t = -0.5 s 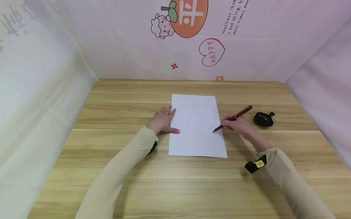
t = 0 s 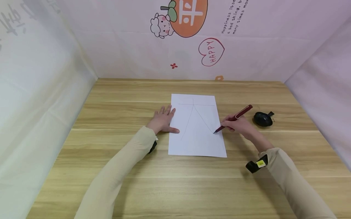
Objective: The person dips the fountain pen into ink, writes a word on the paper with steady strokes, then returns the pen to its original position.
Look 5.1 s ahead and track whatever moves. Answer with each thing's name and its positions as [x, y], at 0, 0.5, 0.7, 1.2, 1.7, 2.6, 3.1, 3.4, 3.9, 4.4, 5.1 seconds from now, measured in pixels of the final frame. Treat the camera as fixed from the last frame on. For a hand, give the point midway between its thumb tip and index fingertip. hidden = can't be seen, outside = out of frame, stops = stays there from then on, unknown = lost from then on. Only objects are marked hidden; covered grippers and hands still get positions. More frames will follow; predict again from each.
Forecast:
dark red fountain pen: [234, 119] [234, 119] [235, 120] [236, 121] [238, 122] [240, 122] [251, 117] [251, 117] [244, 122] [240, 124] [281, 123]
right hand: [226, 124] [227, 125] [227, 126] [229, 127] [231, 128] [233, 127] [239, 116] [240, 114] [243, 111] [240, 117] [281, 119]

